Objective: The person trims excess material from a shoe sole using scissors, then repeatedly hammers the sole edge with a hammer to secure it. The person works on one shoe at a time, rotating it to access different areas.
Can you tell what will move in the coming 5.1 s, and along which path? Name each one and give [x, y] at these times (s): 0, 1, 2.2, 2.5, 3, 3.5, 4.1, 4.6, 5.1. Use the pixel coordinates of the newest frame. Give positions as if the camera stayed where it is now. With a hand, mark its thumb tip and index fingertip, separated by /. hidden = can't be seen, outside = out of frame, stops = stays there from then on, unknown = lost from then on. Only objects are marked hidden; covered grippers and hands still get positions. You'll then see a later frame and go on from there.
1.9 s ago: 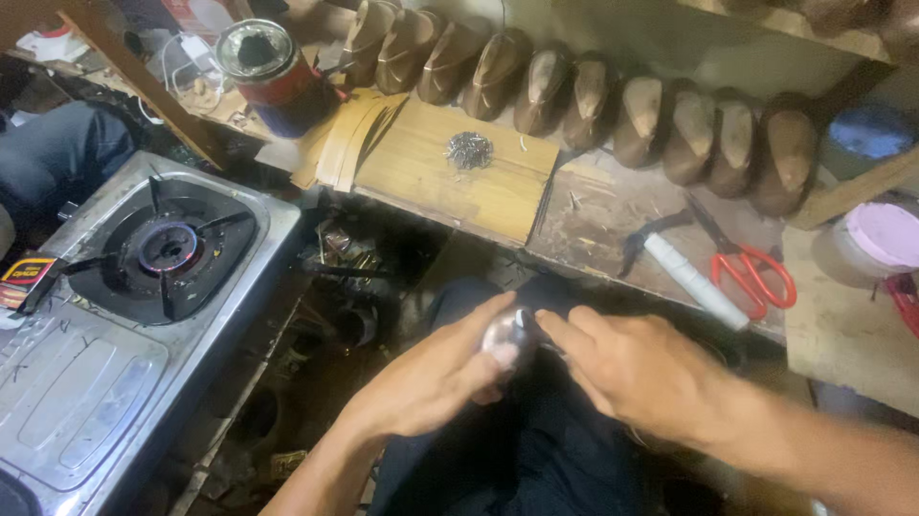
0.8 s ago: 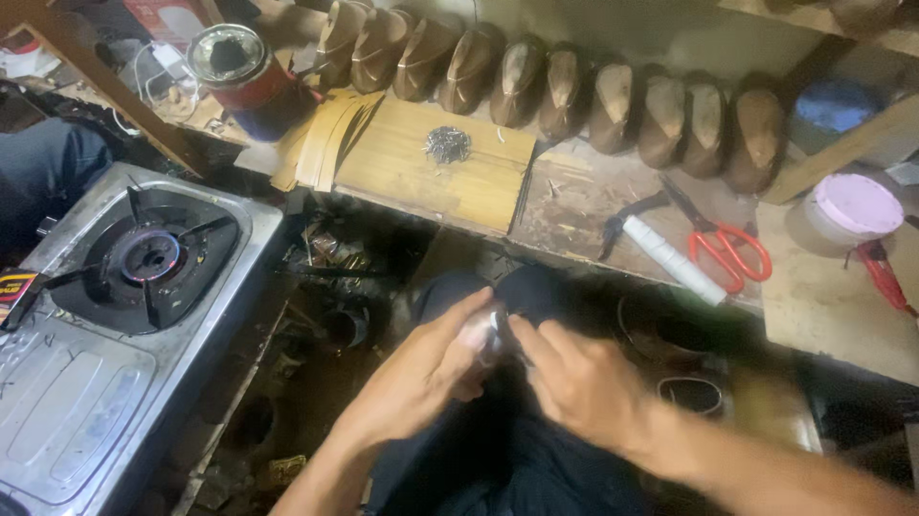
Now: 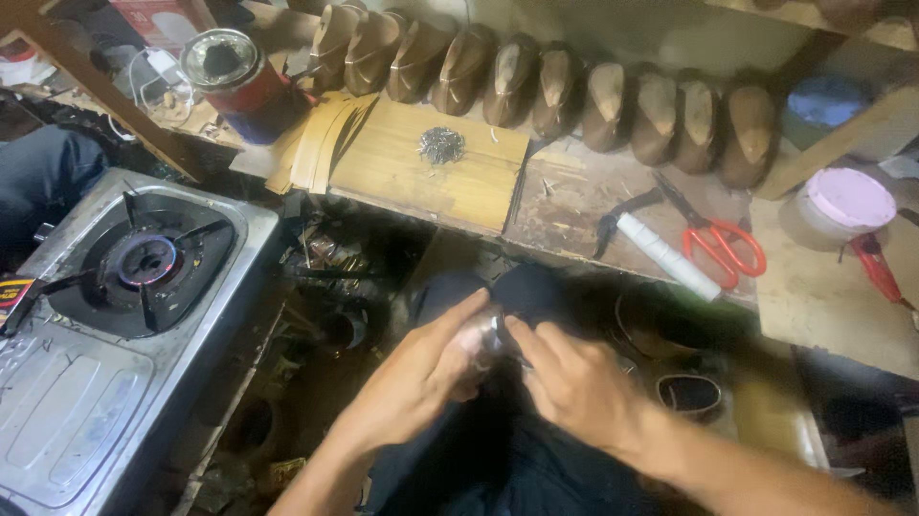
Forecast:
brown shoe on wooden last: [485, 341] [479, 347] [494, 361] [489, 352] [488, 351] [484, 357] [486, 355] [490, 352] [493, 352]
pliers with white wrapped handles: [517, 355] [504, 371] [520, 412] [530, 396] [518, 387] [503, 407] [520, 416] [530, 398] [510, 399]
left hand: [472, 343]/[481, 297] [469, 335]/[474, 305] [472, 384]/[475, 334] [478, 393]/[481, 339] [475, 381]/[480, 323] [459, 377]/[469, 331] [470, 397]/[475, 342] [483, 399]/[486, 337] [463, 377]/[475, 330]
right hand: [524, 372]/[509, 318] [508, 385]/[500, 327] [531, 432]/[512, 436] [545, 424]/[519, 406] [529, 405]/[507, 360] [511, 426]/[497, 370] [533, 440]/[519, 449] [555, 426]/[504, 371] [517, 415]/[502, 363]

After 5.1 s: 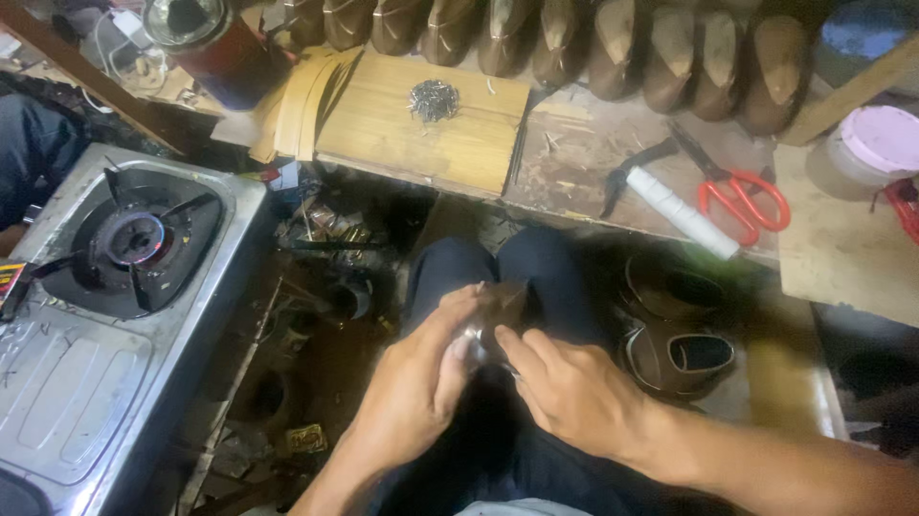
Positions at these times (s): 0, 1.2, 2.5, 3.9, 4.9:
pliers with white wrapped handles: [511, 370] [502, 380] [514, 409] [509, 414] [522, 421]
left hand: [460, 350]/[471, 301] [454, 351]/[466, 318] [460, 394]/[466, 350] [460, 386]/[466, 341] [461, 392]/[465, 351]
right hand: [518, 385]/[502, 333] [503, 403]/[493, 349] [523, 427]/[499, 434] [507, 422]/[496, 391] [529, 434]/[513, 427]

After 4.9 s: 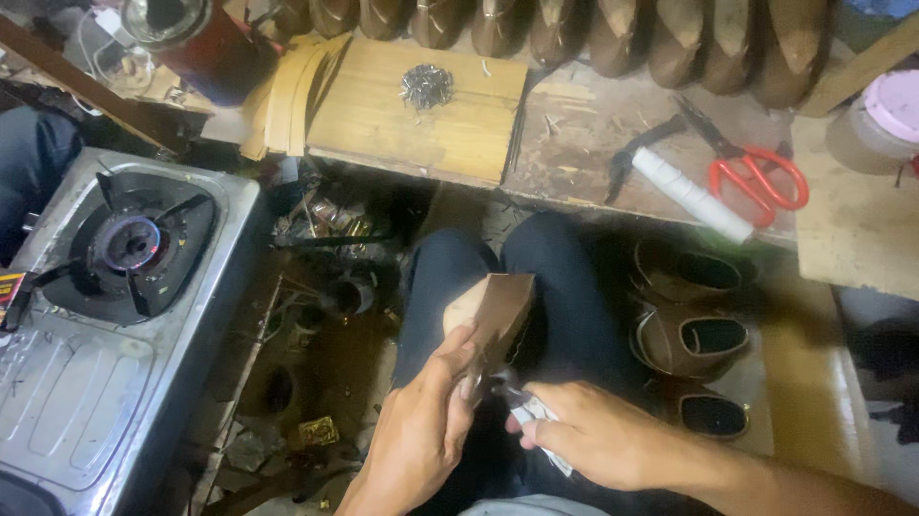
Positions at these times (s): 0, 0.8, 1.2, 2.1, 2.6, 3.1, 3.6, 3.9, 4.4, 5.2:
brown shoe on wooden last: [488, 327] [484, 327] [479, 321] [473, 351] [514, 329] stops
pliers with white wrapped handles: [528, 413] [504, 405] [486, 377] [516, 432] stops
hammer with white handle: [675, 185] [675, 185] [675, 185] [675, 185] [665, 180] [627, 314] [577, 302] [570, 293] [617, 277] [616, 246]
left hand: [463, 390]/[465, 349] [451, 371]/[451, 339] [437, 357]/[444, 326] [427, 266]/[452, 289] [492, 203]/[526, 243] [506, 207]/[531, 249] [509, 212]/[532, 253] [507, 211]/[531, 251] [501, 213]/[529, 252] [486, 213]/[530, 243]
right hand: [534, 430]/[518, 423] [499, 412]/[504, 406] [474, 386]/[480, 375] [605, 269]/[626, 250] [660, 192]/[667, 162] [587, 316]/[592, 276] [580, 319]/[579, 302] [563, 305]/[564, 287] [609, 310]/[612, 293] [594, 276]/[590, 252]

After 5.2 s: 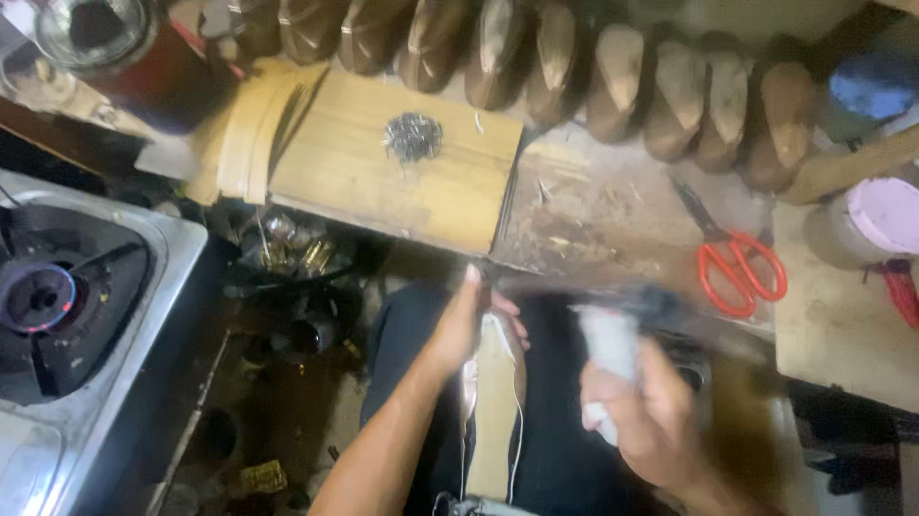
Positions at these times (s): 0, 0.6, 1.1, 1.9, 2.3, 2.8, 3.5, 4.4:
brown shoe on wooden last: [494, 407] [492, 406] [491, 405] [488, 405] [489, 407] [481, 425] [496, 462] [513, 462]
hammer with white handle: [612, 350] [559, 380] [639, 430] [577, 407] [601, 424] [637, 434] [609, 451] [666, 330]
left hand: [467, 273]/[511, 306] [471, 267]/[512, 305] [473, 272]/[510, 306] [477, 271]/[511, 304] [476, 272]/[511, 302] [445, 310]/[495, 345] [460, 366]/[506, 402] [477, 376]/[538, 403]
right hand: [586, 377]/[581, 342] [559, 414]/[559, 389] [602, 422]/[599, 378] [578, 447]/[577, 412] [588, 444]/[586, 412] [623, 461]/[609, 422] [614, 484]/[608, 447] [675, 373]/[670, 346]

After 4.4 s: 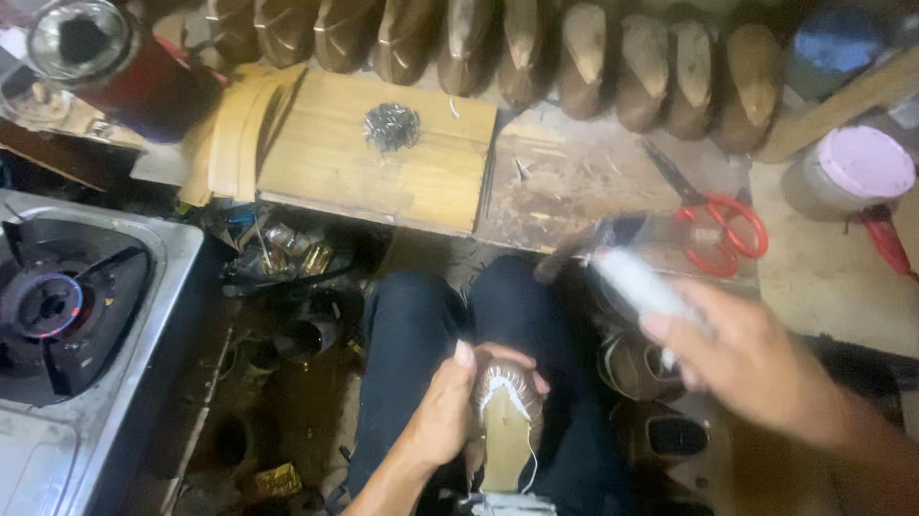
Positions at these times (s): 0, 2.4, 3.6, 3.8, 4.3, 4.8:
brown shoe on wooden last: [505, 427] [489, 426] [528, 397] [526, 392] [500, 399] [504, 437]
hammer with white handle: [643, 287] [651, 220] stops
left hand: [464, 346]/[529, 371] [462, 358]/[486, 349] [456, 277]/[492, 268] [460, 285]/[507, 270] [434, 302]/[477, 292] [495, 459]/[487, 338]
right hand: [660, 332]/[656, 309] outside [569, 445]/[546, 395] [571, 437]/[550, 391] [575, 477]/[567, 421] [517, 415]/[499, 342]

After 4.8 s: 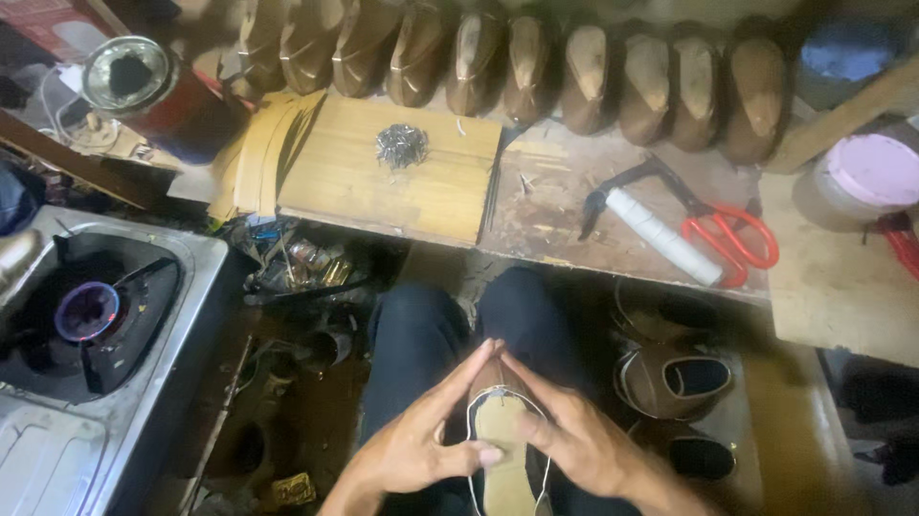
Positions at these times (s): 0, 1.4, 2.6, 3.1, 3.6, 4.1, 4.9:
brown shoe on wooden last: [503, 441] [530, 446] [477, 433] [522, 441] [494, 445] [469, 436] [451, 432]
pliers with white wrapped handles: outside outside outside [581, 454] [543, 428] [548, 298] [495, 202]
left hand: [493, 463]/[488, 344] [531, 404]/[519, 334] [456, 335]/[471, 320] [532, 436]/[527, 350] [499, 410]/[492, 337] [474, 389]/[454, 326] [420, 368]/[440, 332]
right hand: [513, 419]/[501, 348] [547, 378]/[547, 358] outside/[577, 489] [599, 492]/[573, 460] [533, 444]/[521, 418] [557, 322]/[544, 289] [478, 386]/[469, 341]

